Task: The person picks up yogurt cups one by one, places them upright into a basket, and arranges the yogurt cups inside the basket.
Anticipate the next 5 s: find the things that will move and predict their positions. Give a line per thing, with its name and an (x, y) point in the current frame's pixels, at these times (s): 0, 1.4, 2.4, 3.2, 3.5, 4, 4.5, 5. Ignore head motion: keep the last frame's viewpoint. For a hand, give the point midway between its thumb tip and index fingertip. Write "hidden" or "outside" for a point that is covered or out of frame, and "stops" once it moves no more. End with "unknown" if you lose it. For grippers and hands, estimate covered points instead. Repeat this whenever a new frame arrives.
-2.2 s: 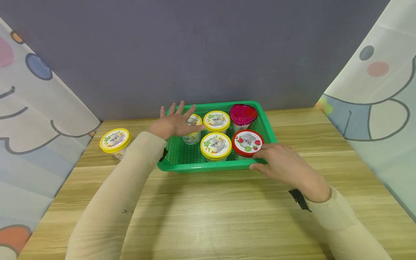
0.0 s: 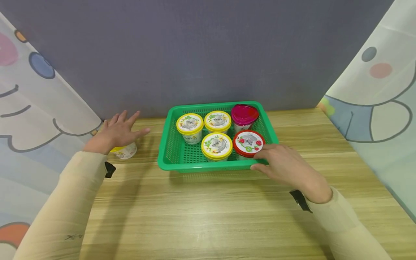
yellow-lidded yogurt cup: (122, 147) (122, 145) (122, 144) (126, 143) (128, 143) (131, 140) (134, 134) (138, 131)
left hand: (139, 119) (126, 133) (127, 134) (132, 133) (133, 133) (136, 130) (136, 124) (140, 121)

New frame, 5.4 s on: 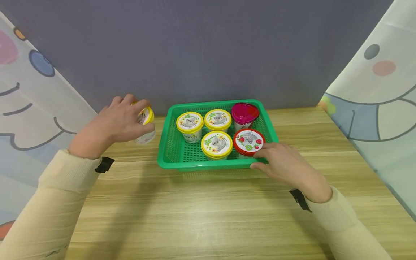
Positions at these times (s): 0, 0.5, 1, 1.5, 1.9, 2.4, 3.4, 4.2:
yellow-lidded yogurt cup: (141, 124) (154, 121) (168, 124) (179, 131) (183, 138) (186, 144) (189, 146) (188, 147)
left hand: (145, 115) (159, 112) (177, 115) (188, 124) (192, 131) (195, 139) (201, 142) (199, 145)

